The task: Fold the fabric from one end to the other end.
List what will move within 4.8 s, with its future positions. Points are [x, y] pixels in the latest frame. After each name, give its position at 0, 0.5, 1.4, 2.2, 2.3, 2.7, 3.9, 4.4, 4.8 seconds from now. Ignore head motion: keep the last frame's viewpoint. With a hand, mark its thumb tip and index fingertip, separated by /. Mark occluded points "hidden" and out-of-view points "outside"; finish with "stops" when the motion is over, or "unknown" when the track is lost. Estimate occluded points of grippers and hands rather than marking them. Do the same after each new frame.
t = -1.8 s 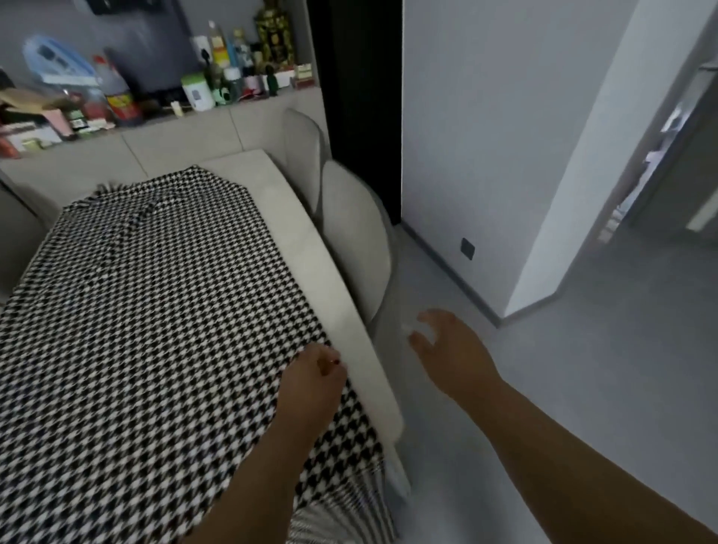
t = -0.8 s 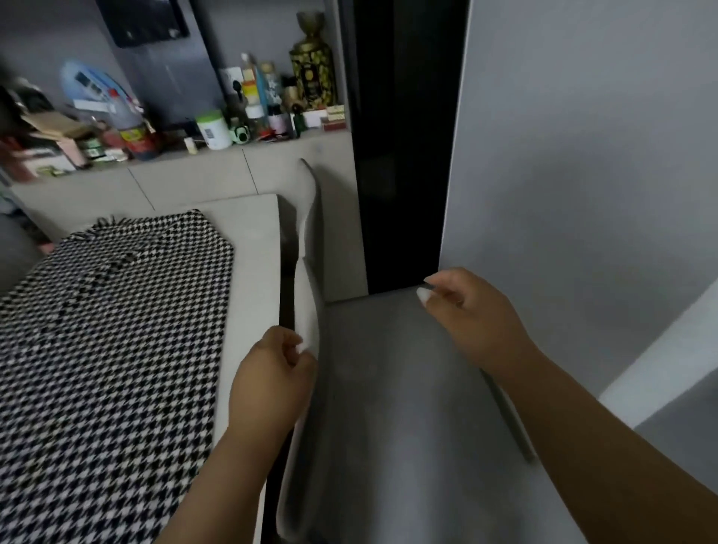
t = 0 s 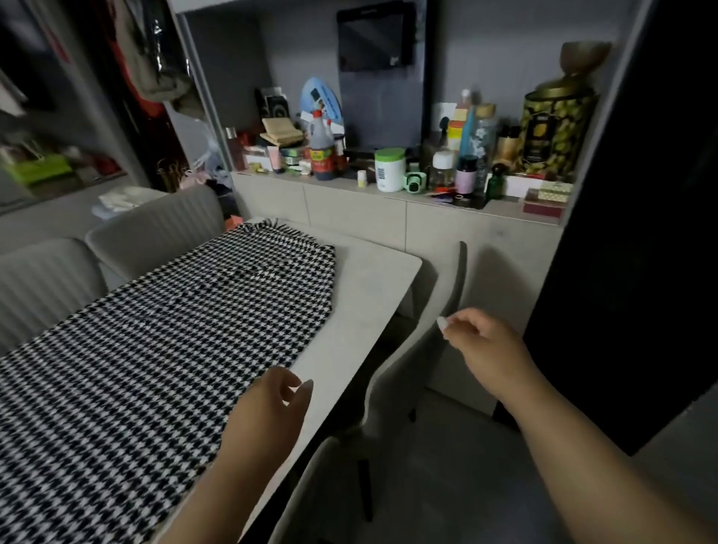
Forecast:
black-and-white houndstooth fringed scarf: [129, 381] [129, 381] [158, 403] [197, 388] [197, 391] [205, 381] [208, 399] [191, 422] [193, 412]
left hand: [307, 377]/[298, 388] [318, 312]/[306, 317] [322, 310]/[324, 317] [343, 311]/[345, 310] [344, 311]/[347, 312] [337, 308]/[336, 309] [340, 282]/[327, 273] [318, 302]/[292, 296] [336, 296]/[315, 289]
right hand: [441, 316]/[441, 328] [368, 247]/[378, 261] [327, 248]/[331, 250] [343, 242]/[356, 238] [347, 254]/[361, 245] [367, 256]/[379, 247] [295, 266]/[292, 252] [297, 272]/[293, 257] [305, 265]/[306, 247]

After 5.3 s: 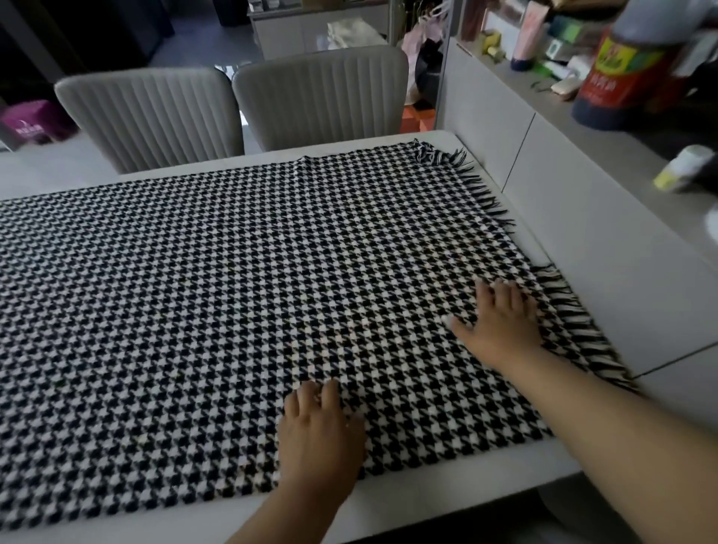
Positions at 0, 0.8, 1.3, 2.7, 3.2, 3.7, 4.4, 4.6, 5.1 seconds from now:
black-and-white houndstooth fringed scarf: [247, 308] [246, 300] [209, 302] [209, 302] [209, 302] [209, 302] [209, 302] [209, 302] outside
left hand: [361, 403]/[336, 371] [316, 462]/[313, 474] [256, 472]/[250, 480] outside outside outside outside outside outside
right hand: [446, 315]/[482, 276] [423, 450]/[430, 436] [326, 418]/[355, 418] outside outside outside outside outside outside

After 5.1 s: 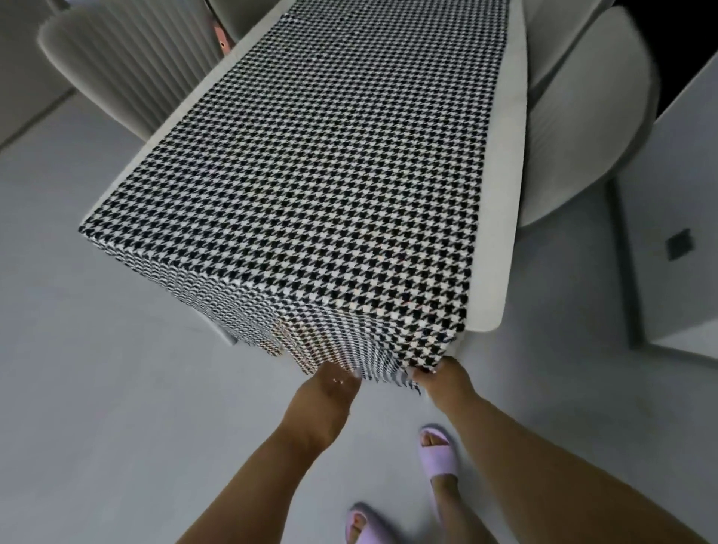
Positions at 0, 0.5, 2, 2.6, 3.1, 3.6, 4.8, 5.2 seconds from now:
black-and-white houndstooth fringed scarf: [331, 179] [325, 180] [329, 129] [324, 119] [339, 111] [372, 83] [514, 6] outside
left hand: [360, 367]/[348, 384] [383, 354]/[371, 367] [334, 334]/[331, 340] [246, 340]/[260, 349] [246, 341]/[257, 329] [207, 295]/[202, 305] unknown
right hand: [402, 368]/[415, 376] [390, 356]/[383, 347] [325, 301]/[317, 292] [284, 280]/[256, 276] [277, 241]/[249, 226] [363, 164]/[347, 139] outside outside

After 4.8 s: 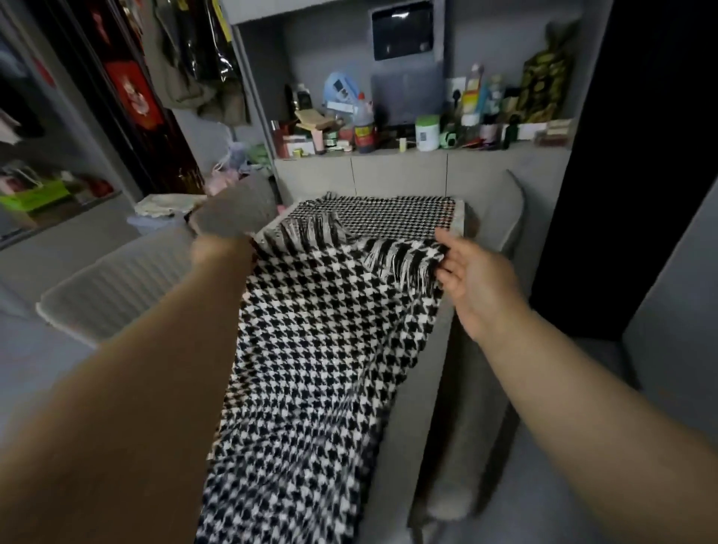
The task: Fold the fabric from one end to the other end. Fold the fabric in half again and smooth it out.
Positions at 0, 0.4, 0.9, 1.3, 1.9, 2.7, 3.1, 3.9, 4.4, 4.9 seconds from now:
black-and-white houndstooth fringed scarf: [320, 359] [343, 317] [364, 312] [389, 268] [404, 237] [410, 225] [413, 231] [381, 233] [388, 220] [366, 242]
right hand: [441, 234]/[434, 231] [454, 253]/[444, 253] [454, 205]/[442, 213] [481, 173]/[469, 178] [468, 165]/[456, 172] [453, 179]/[447, 187] [449, 188]/[445, 193] [429, 214]/[426, 215] [403, 253]/[391, 254] [386, 277]/[381, 280]

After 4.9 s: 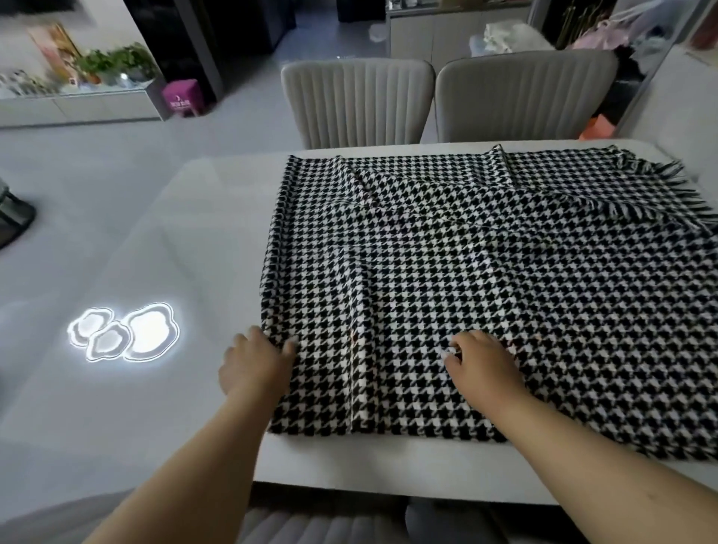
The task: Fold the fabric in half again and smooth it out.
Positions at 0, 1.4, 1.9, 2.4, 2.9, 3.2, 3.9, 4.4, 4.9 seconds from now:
black-and-white houndstooth fringed scarf: [482, 280] [481, 271] [477, 271] [477, 271] [479, 273] [483, 279] [419, 235] stops
left hand: [290, 335]/[257, 342] [306, 375]/[286, 381] [213, 375]/[210, 401] [226, 373]/[214, 373] [235, 402]/[212, 416] [190, 418]/[183, 423] [298, 358]/[287, 373] [74, 431]/[75, 434] outside
right hand: [447, 346]/[451, 339] [421, 364]/[435, 335] [422, 363]/[435, 337] [417, 364]/[435, 335] [415, 367]/[436, 332] [446, 370]/[462, 332] [397, 313]/[419, 302] [135, 325]/[178, 309] outside

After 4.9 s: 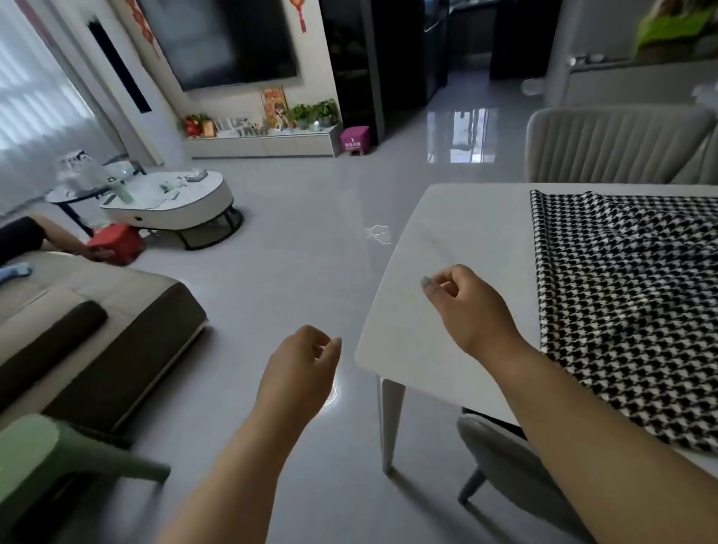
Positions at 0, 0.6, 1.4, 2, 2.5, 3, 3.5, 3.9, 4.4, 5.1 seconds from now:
left hand: [335, 334]/[330, 344] [282, 231]/[278, 238] [314, 155]/[308, 161] [396, 103]/[392, 109] [444, 78]/[441, 83] [520, 65]/[522, 69] [637, 52]/[639, 53] outside outside outside
right hand: [424, 275]/[431, 283] [340, 194]/[350, 201] [350, 145]/[356, 150] [429, 88]/[434, 96] [469, 69]/[474, 76] [538, 57]/[541, 65] [657, 38]/[654, 45] outside outside outside

